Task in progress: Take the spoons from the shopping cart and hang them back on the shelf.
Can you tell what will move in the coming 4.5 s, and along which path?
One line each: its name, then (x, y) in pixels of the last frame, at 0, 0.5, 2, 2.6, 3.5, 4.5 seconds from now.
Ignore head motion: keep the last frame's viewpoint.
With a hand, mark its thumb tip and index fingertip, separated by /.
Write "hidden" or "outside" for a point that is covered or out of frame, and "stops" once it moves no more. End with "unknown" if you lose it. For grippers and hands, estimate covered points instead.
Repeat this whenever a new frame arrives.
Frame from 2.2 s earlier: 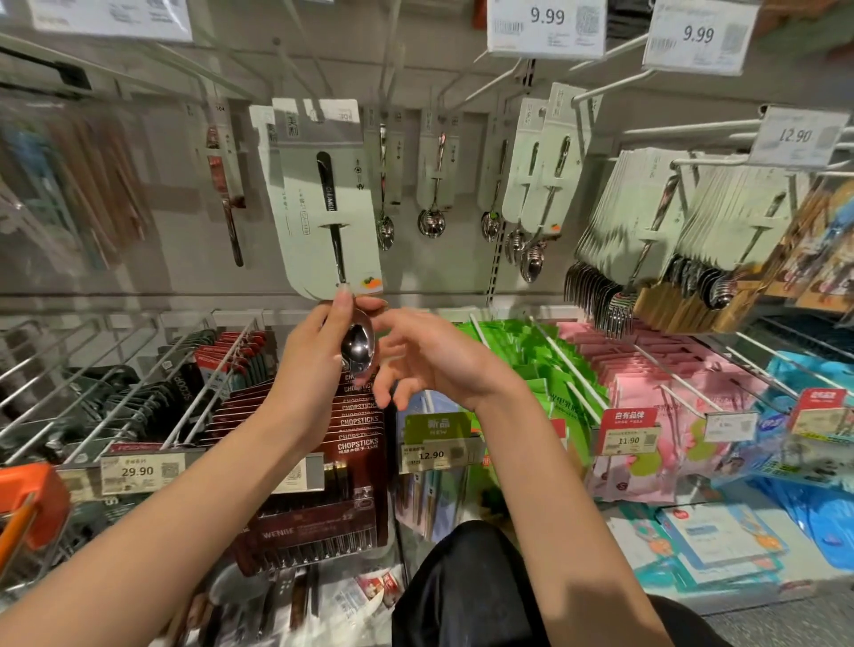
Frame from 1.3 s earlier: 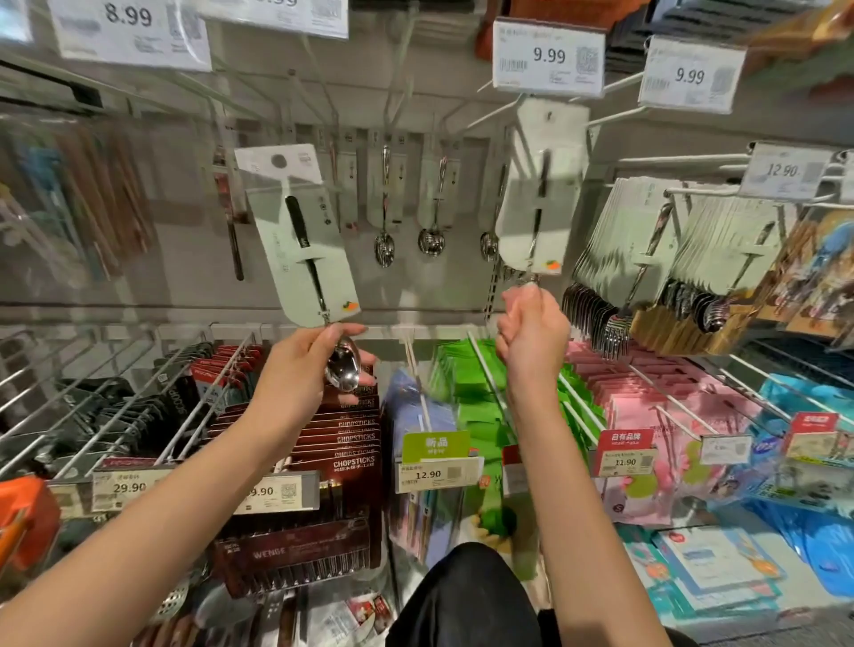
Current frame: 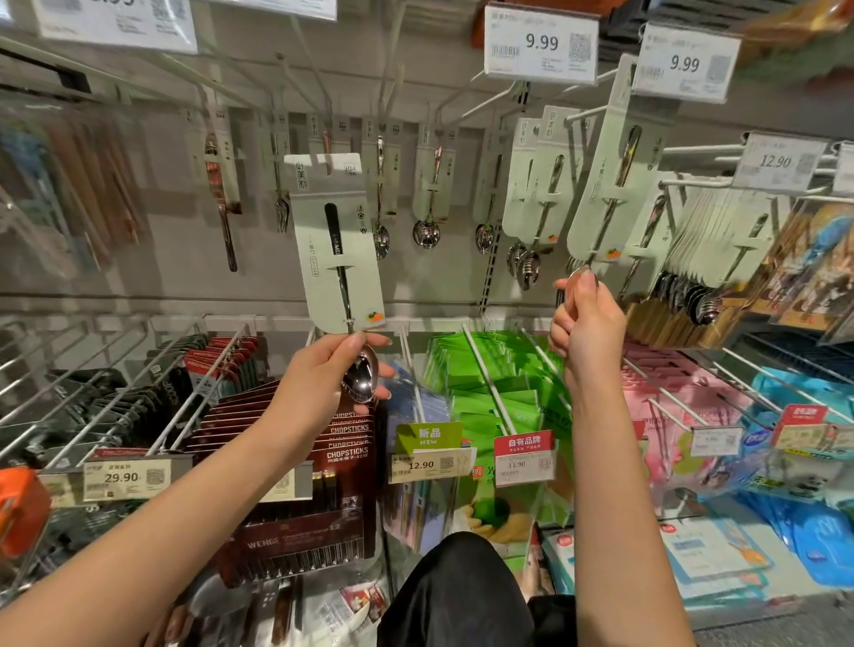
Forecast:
steel spoon on pale green card: (614, 195) (565, 198) (531, 202) (531, 202) hidden hidden
steel spoon on pale green card: (340, 264) (324, 258) (599, 205) (560, 196) (512, 194) (512, 194)
left hand: (359, 332)/(388, 340) (359, 325)/(391, 327) (346, 336)/(362, 316) (339, 334)/(358, 312) (32, 511)/(82, 522) outside
right hand: (585, 272)/(556, 286) (540, 280)/(536, 290) (577, 292)/(551, 305) (563, 264)/(547, 275) (145, 357)/(140, 374) outside

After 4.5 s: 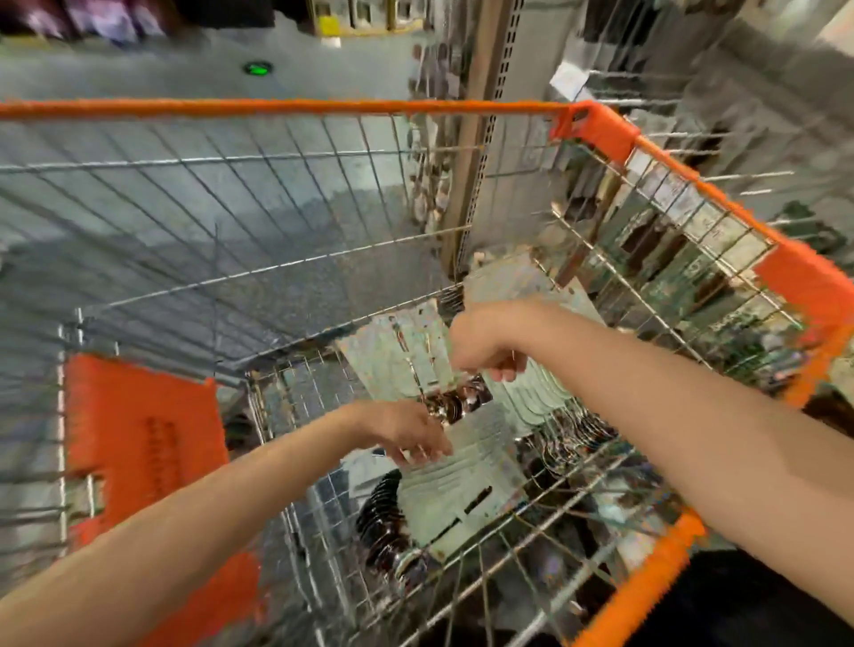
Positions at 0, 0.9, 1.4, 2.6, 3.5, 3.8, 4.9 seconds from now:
bunch of carded steel spoons: (456, 514) (456, 514) (459, 515) (711, 164) hidden hidden outside
left hand: (439, 442)/(446, 454) (432, 480)/(429, 492) (465, 521)/(423, 522) (655, 193)/(619, 226) outside outside outside
right hand: (461, 355)/(474, 371) (446, 362)/(448, 350) (444, 362)/(454, 356) (817, 78)/(784, 122) outside outside unknown

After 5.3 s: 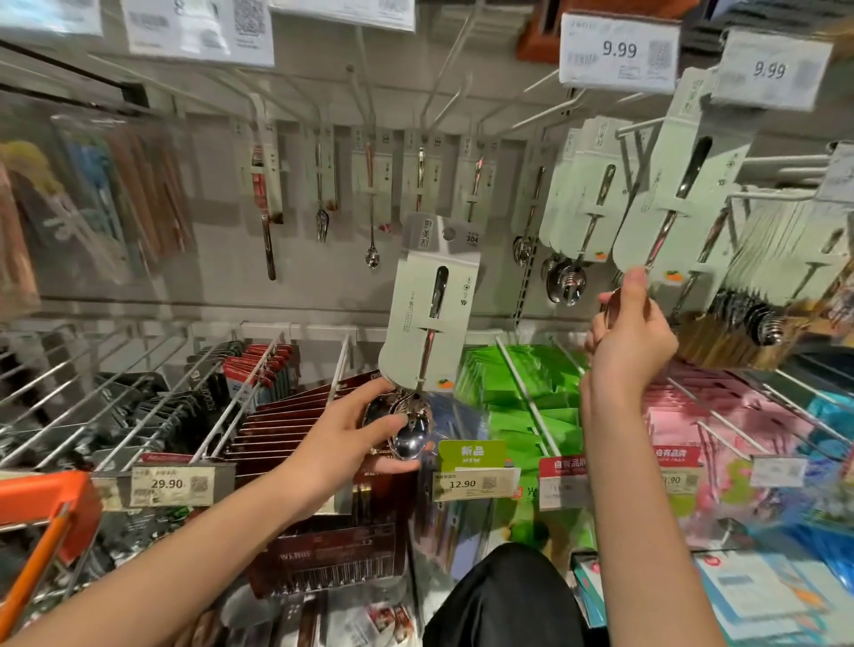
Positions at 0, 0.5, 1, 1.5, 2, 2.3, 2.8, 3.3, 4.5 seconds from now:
bunch of carded steel spoons: (430, 327) (415, 320) (403, 313) (377, 310) (392, 316) (378, 304) (375, 300) (383, 311) (384, 324)
steel spoon on pale green card: (674, 207) (613, 211) (593, 207) (593, 207) (593, 207) (593, 207) (593, 207) (593, 207) hidden
steel spoon on pale green card: hidden hidden (408, 314) (480, 268) (626, 221) (636, 235) (667, 215) (626, 214) (624, 211)
left hand: (402, 416)/(414, 375) (394, 410)/(401, 371) (389, 404)/(393, 361) (373, 392)/(364, 356) (381, 403)/(382, 368) (373, 393)/(365, 361) (370, 387)/(363, 359) (375, 395)/(368, 364) (362, 390)/(380, 384)
right hand: (636, 268)/(604, 299) (561, 288)/(551, 308) (384, 373)/(395, 377) (458, 316)/(461, 311) (614, 266)/(615, 293) (614, 281)/(598, 307) (647, 264)/(634, 291) (603, 278)/(585, 293) (555, 285)/(546, 290)

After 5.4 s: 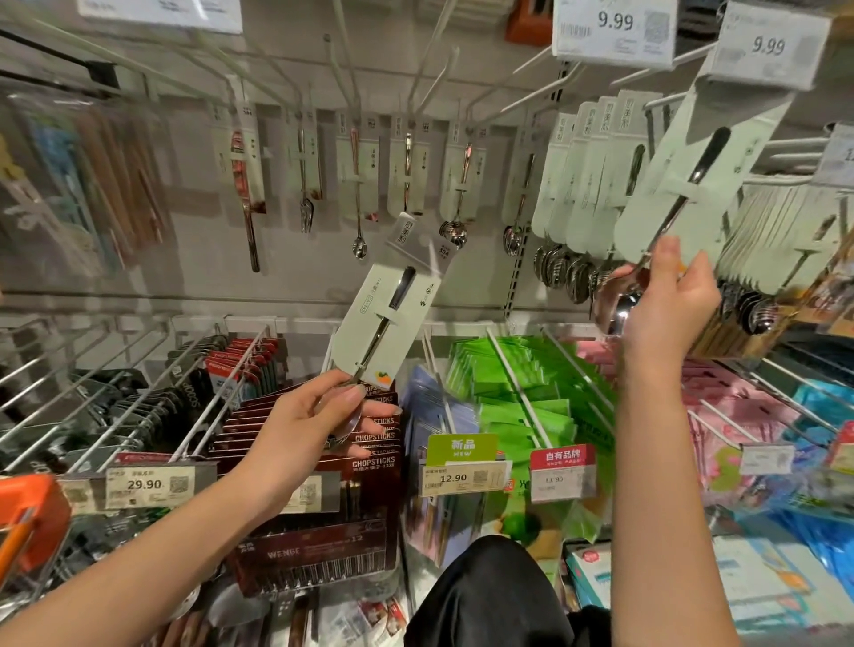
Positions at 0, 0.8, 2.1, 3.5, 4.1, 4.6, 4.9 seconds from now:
steel spoon on pale green card: (685, 193) (708, 194) (670, 196) hidden (613, 195) (613, 195) hidden
steel spoon on pale green card: hidden hidden hidden (552, 237) (685, 184) (677, 198) (643, 189)
left hand: (359, 390)/(378, 376) (360, 385)/(380, 373) (360, 387)/(381, 375) (346, 379)/(351, 355) (361, 397)/(355, 374) (358, 408)/(361, 381) (353, 405)/(362, 382)
right hand: (675, 235)/(651, 260) (702, 211)/(675, 268) (663, 232)/(664, 242) (521, 274)/(526, 257) (685, 224)/(694, 228) (684, 225)/(686, 239) (649, 224)/(641, 237)

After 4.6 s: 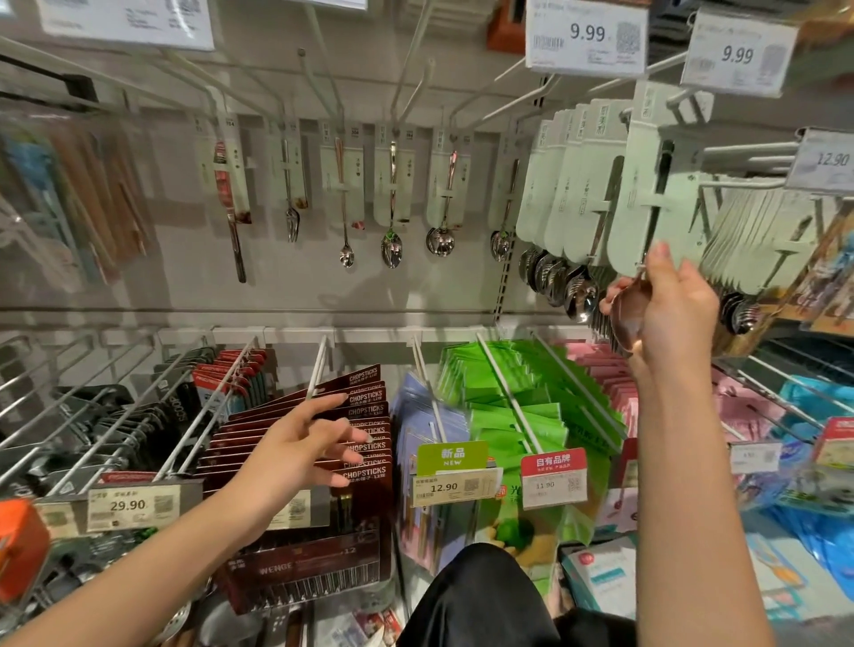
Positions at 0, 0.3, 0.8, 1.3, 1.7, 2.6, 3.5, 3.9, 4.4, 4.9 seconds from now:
steel spoon on pale green card: (657, 203) (623, 194) (589, 203) stops
left hand: (345, 420)/(349, 392) (340, 417)/(350, 393) (345, 435)/(361, 424) (65, 483)/(98, 452) outside outside outside outside outside outside
right hand: (663, 230)/(667, 243) (630, 229)/(623, 242) (492, 337)/(485, 340) (157, 383)/(146, 401) outside outside outside outside unknown

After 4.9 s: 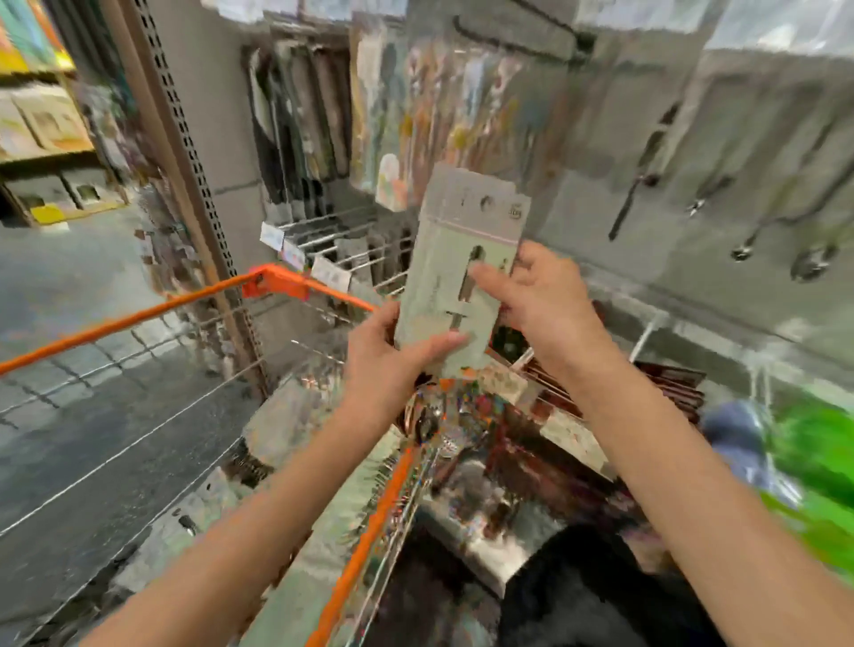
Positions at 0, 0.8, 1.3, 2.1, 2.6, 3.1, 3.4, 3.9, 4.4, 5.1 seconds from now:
bunch of carded steel spoons: (454, 296) (816, 327) (847, 319) outside outside outside outside outside stops
left hand: (461, 337)/(445, 304) (741, 384)/(757, 399) (768, 385)/(799, 394) (789, 401)/(804, 418) (804, 425)/(823, 440) (817, 436)/(836, 444) (811, 431)/(825, 436) (784, 417)/(801, 427) (795, 415)/(808, 423) (790, 414)/(805, 421)
right hand: (469, 270)/(467, 255) (851, 295)/(850, 303) (824, 384)/(827, 379) outside outside outside outside outside outside (847, 403)/(843, 397)

